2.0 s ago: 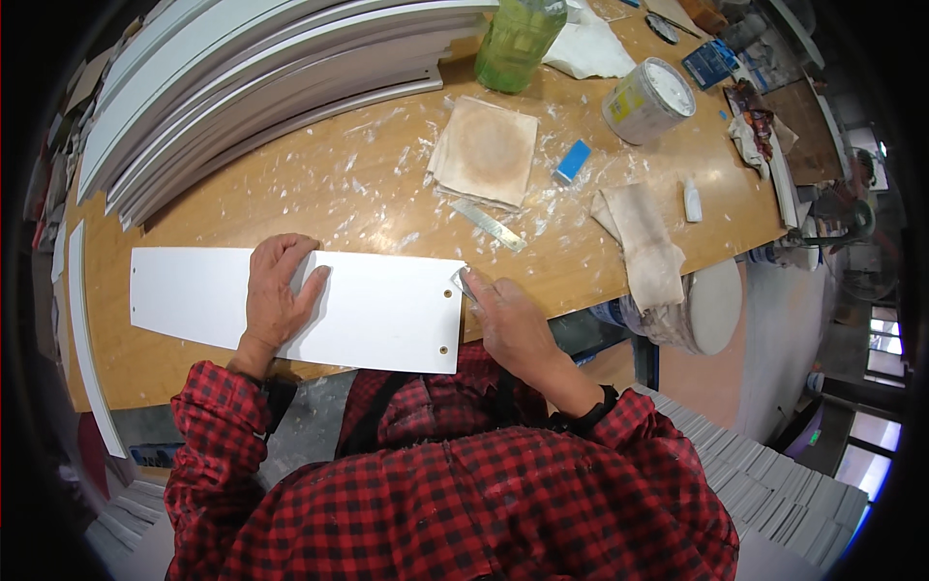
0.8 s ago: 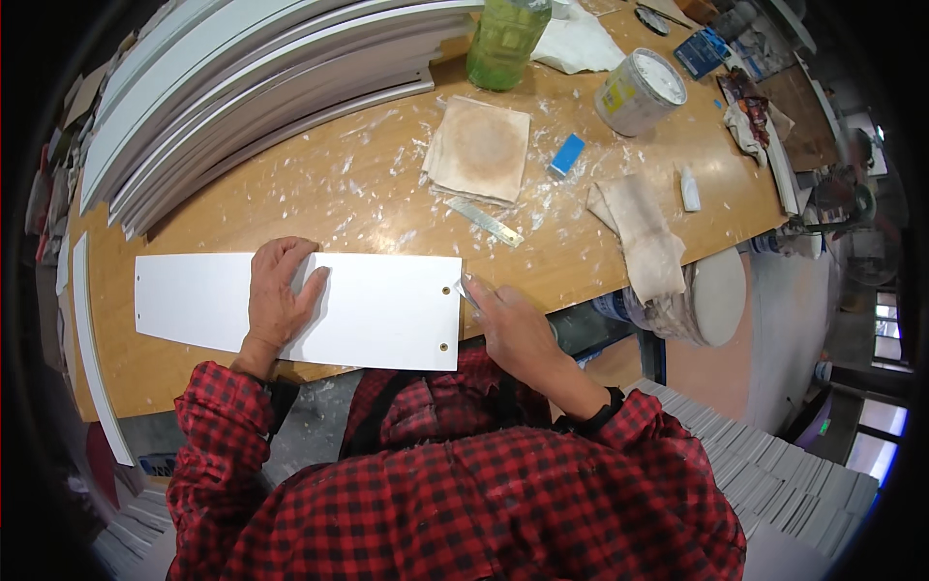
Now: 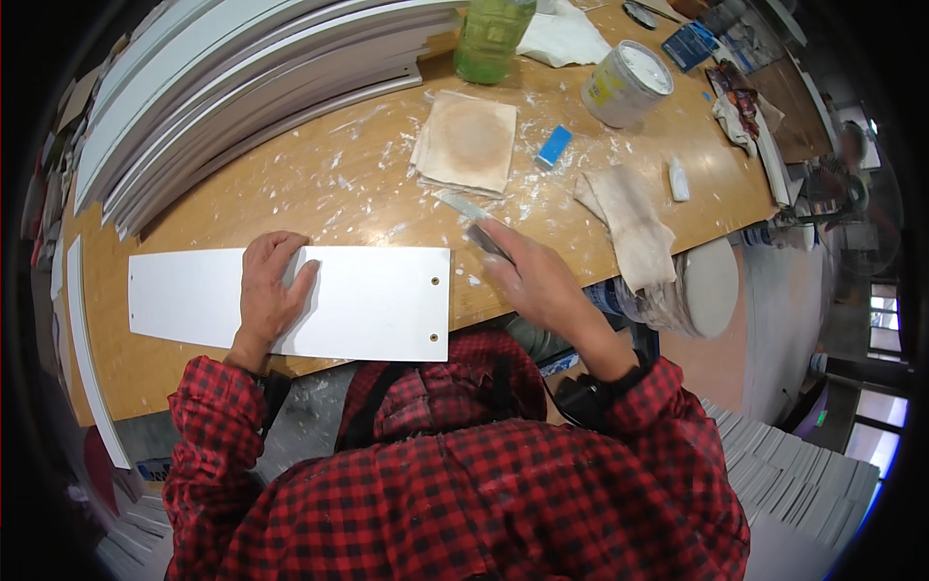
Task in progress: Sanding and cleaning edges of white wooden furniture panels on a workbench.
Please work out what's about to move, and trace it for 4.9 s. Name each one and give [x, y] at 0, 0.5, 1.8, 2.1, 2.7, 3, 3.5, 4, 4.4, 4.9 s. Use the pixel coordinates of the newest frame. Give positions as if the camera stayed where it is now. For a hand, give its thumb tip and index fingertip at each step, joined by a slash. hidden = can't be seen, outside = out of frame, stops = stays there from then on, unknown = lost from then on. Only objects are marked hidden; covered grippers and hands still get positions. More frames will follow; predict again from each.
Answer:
white wooden panel with corner holes: [285, 301] [283, 298] [263, 296] [263, 296] [263, 296] [263, 296] [263, 296] [263, 296] [263, 296] [275, 299]
blue-handled putty knife: [486, 240] [522, 202] hidden hidden [563, 208] stops
flat metal scraper blade: [464, 206] [471, 211] [493, 181] [491, 186] [482, 197] [398, 199] [353, 214] [284, 242] [197, 286] [429, 250]
left hand: [311, 267]/[303, 243] [307, 266]/[299, 242] outside outside [276, 422]/[276, 399] [281, 372]/[273, 352] [307, 365]/[302, 362] [334, 394]/[329, 383] [368, 386]/[377, 355] [366, 370]/[347, 257]
right hand: [481, 276]/[476, 230] [511, 217]/[518, 178] [520, 187]/[517, 180] [516, 190]/[512, 181] [510, 201]/[507, 188] [449, 209]/[445, 195] [212, 579]/[177, 572] [156, 578]/[134, 568] [303, 267]/[289, 251] [449, 233]/[438, 225]

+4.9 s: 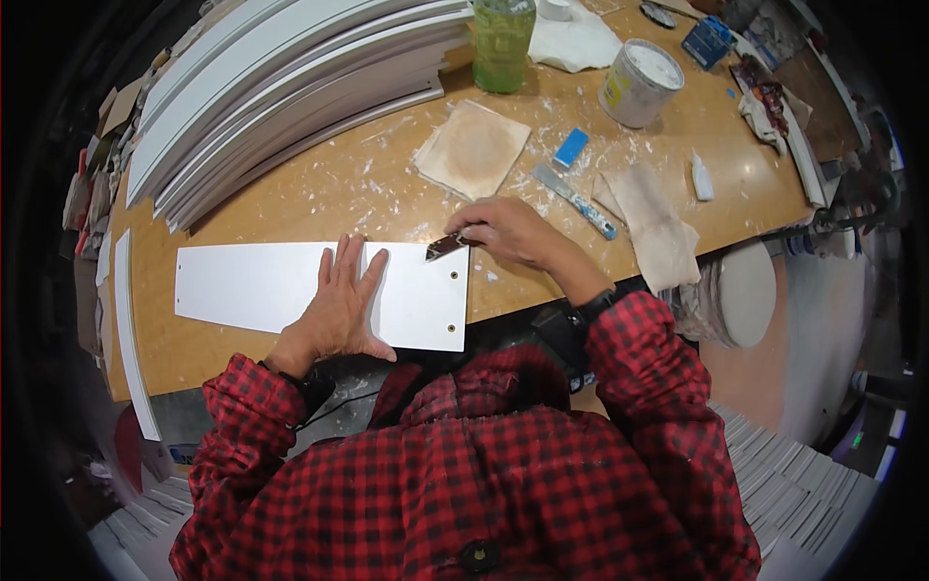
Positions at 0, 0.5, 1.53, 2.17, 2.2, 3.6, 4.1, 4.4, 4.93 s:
white wooden panel with corner holes: [312, 290] [313, 294] hidden [337, 268] [337, 267] [362, 280] [362, 268] [365, 266] [388, 253]
flat metal scraper blade: [447, 245] [447, 247] [479, 277] [506, 278] [508, 278] [398, 319] [518, 283] [448, 298] hidden
right hand: [471, 232]/[462, 225] [468, 241]/[458, 236] [505, 275]/[497, 267] [513, 300]/[521, 292] [516, 296]/[524, 291] [424, 333]/[429, 329] [525, 303]/[528, 293] [455, 324]/[452, 313] [382, 339]/[379, 331]

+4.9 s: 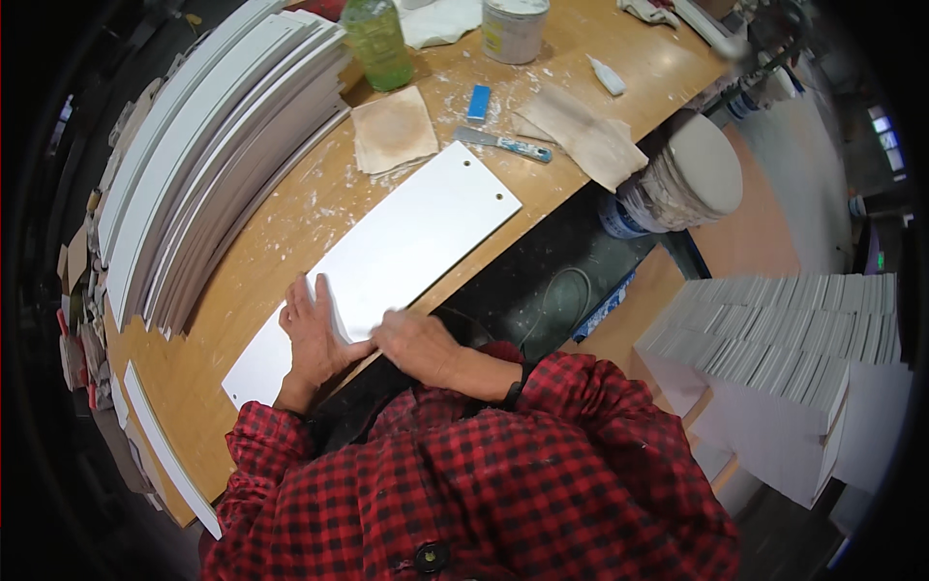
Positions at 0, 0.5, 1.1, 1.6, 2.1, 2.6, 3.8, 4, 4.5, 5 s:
white wooden panel with corner holes: [366, 270] [369, 290] [361, 291] [375, 297] [345, 316] [310, 342] [305, 348] [313, 339] [327, 330] [320, 333]
flat metal scraper blade: hidden hidden [497, 140] [508, 153] [361, 286] [264, 396] [255, 383] [253, 380] [271, 396] [274, 423]
left hand: [368, 345]/[315, 279] [290, 399]/[250, 375] [289, 394]/[249, 371] [271, 390]/[244, 373] [261, 427]/[244, 415] [292, 437]/[310, 437] [297, 440]/[306, 433] [305, 445]/[305, 430] [287, 437]/[301, 432] [290, 434]/[304, 431]
right hand: [389, 341]/[384, 337] [404, 214]/[403, 209] [495, 152]/[496, 150] [508, 164]/[506, 159] [289, 334]/[285, 328] [278, 397]/[267, 392] [288, 423]/[283, 421] [275, 394]/[265, 393] [281, 395]/[277, 394] [283, 412]/[276, 412]

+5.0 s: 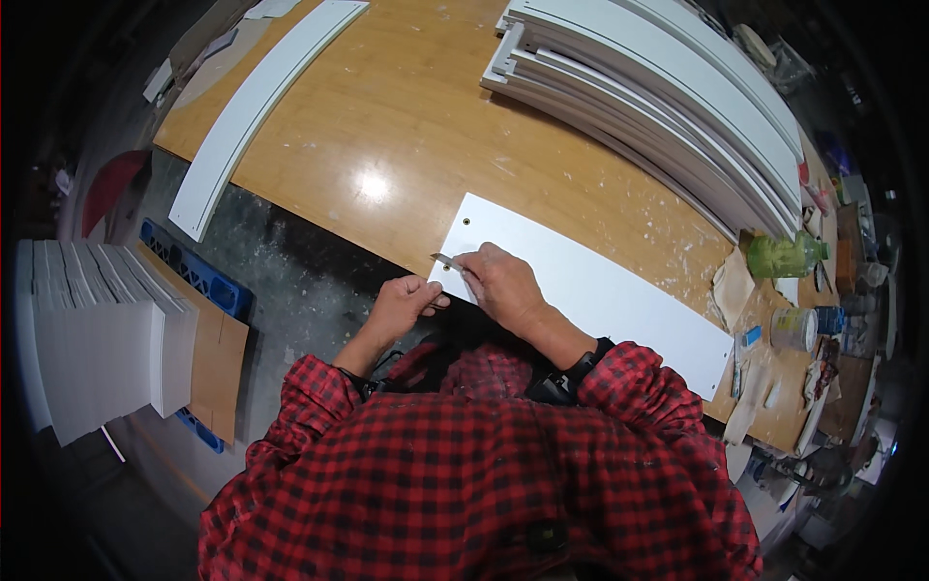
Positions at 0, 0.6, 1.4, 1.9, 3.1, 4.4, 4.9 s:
white wooden panel with corner holes: [595, 296] [590, 290] [563, 272] [592, 289] [616, 305] [615, 308] [580, 299]
flat metal scraper blade: [450, 263] [448, 271] [442, 251] [438, 238] [536, 288] hidden [698, 351]
left hand: [437, 283]/[442, 294] [441, 284]/[450, 294] [448, 286]/[452, 288] [438, 289]/[441, 291] [511, 231]/[520, 219] [512, 220]/[517, 211] [442, 209]/[452, 185]
right hand: [476, 273]/[469, 263] [484, 283]/[474, 275] [453, 279]/[442, 272] [474, 258]/[461, 250] [537, 328]/[541, 310] [486, 313]/[478, 299] [688, 367]/[694, 358]

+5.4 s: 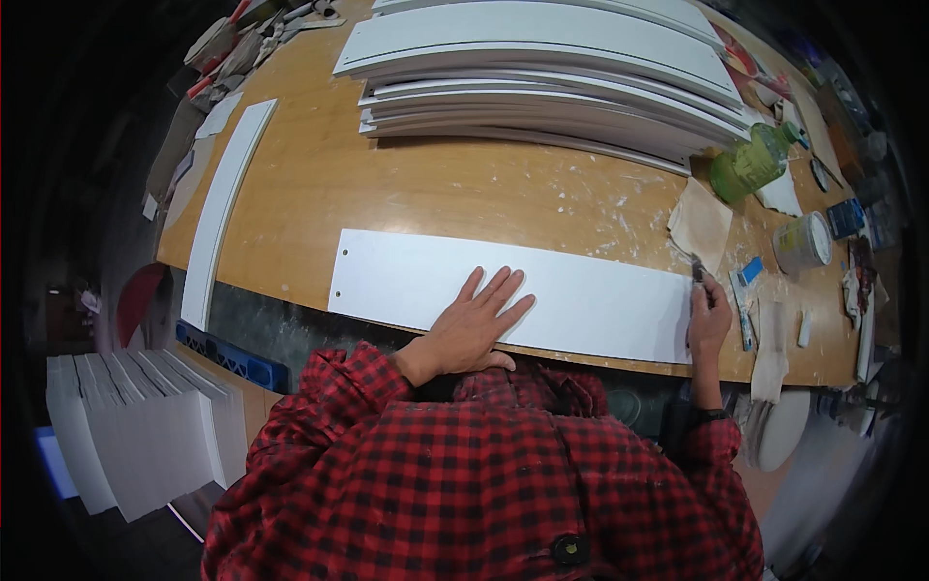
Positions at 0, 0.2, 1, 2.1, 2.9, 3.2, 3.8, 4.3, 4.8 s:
white wooden panel with corner holes: [523, 298] [527, 296] [526, 294] [548, 297] [555, 300] [561, 300] [529, 279] stops
flat metal scraper blade: [698, 273] [640, 273] hidden [726, 317] stops
stained square folded cloth: [700, 225] [700, 225] [700, 225] [337, 293] [386, 310] [349, 264] [462, 318] [595, 390] [552, 315]
left hand: [508, 361]/[523, 293] [385, 287]/[358, 247] [399, 257]/[391, 224] [355, 240]/[363, 238] [361, 241]/[370, 239] [360, 240]/[369, 233] [436, 334]/[443, 302] [607, 361]/[627, 322] unknown
right hand: [692, 290]/[695, 278] [649, 290]/[650, 275] [701, 284]/[718, 262] [373, 334]/[346, 307] [417, 345]/[387, 317] [376, 269]/[379, 269] [490, 334]/[482, 298] [587, 387]/[573, 344] [564, 323]/[561, 292]

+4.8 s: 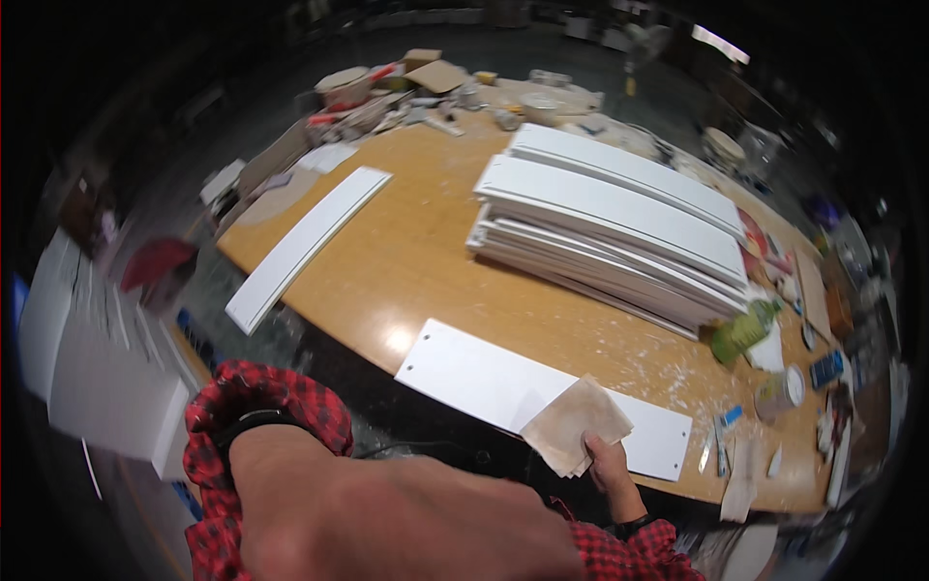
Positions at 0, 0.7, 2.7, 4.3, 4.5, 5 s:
stained square folded cloth: [576, 426] [544, 390] hidden [744, 434] [736, 442] [736, 458]
left hand: outside [327, 502]/[368, 475] [345, 339]/[354, 333] [748, 349]/[742, 290] [745, 347]/[735, 294] [743, 348]/[749, 301]
right hand: [584, 433]/[583, 413] [554, 393]/[560, 383] [291, 475]/[277, 417] [755, 446]/[747, 429] [745, 450]/[739, 435] [744, 467]/[735, 454]

